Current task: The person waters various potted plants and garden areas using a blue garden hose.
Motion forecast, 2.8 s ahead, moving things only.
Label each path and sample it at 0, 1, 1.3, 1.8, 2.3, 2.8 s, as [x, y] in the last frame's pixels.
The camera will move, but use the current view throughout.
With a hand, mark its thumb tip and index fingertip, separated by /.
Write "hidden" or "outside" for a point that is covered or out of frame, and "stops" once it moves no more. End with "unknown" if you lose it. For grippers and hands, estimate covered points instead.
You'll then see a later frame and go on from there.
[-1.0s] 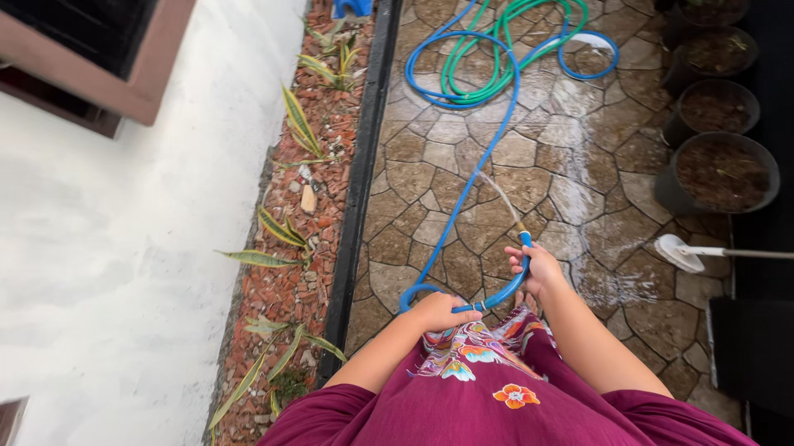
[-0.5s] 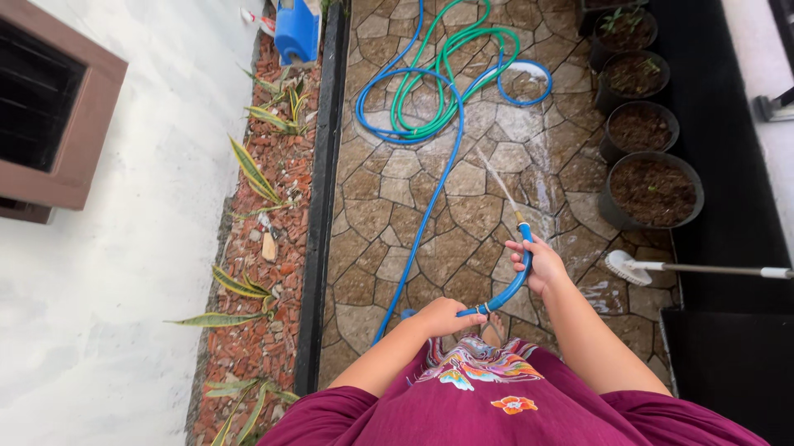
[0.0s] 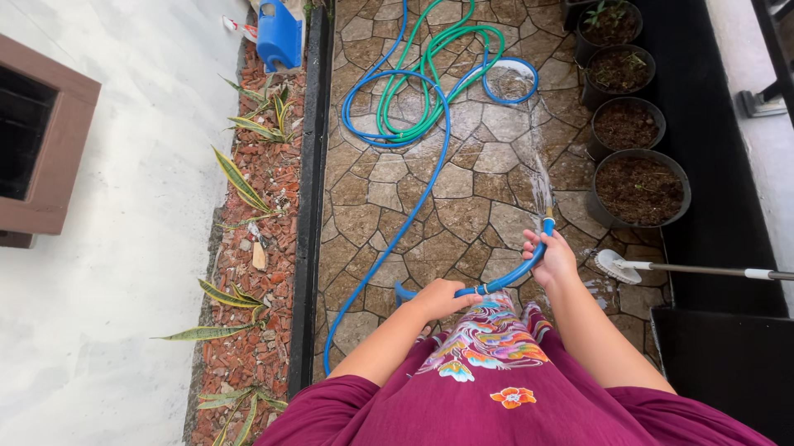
blue garden hose: [511, 276] [530, 341] [529, 356] [493, 369] [495, 236] [545, 188]
left hand: [480, 301]/[458, 304] [475, 354]/[467, 335] [468, 364]/[467, 354] [460, 382]/[436, 359] [480, 247]/[463, 247] [608, 292]/[597, 288]
right hand: [544, 235]/[544, 228] [576, 305]/[562, 298] [586, 320]/[572, 322] [543, 292]/[546, 292] [596, 301]/[593, 296] outside

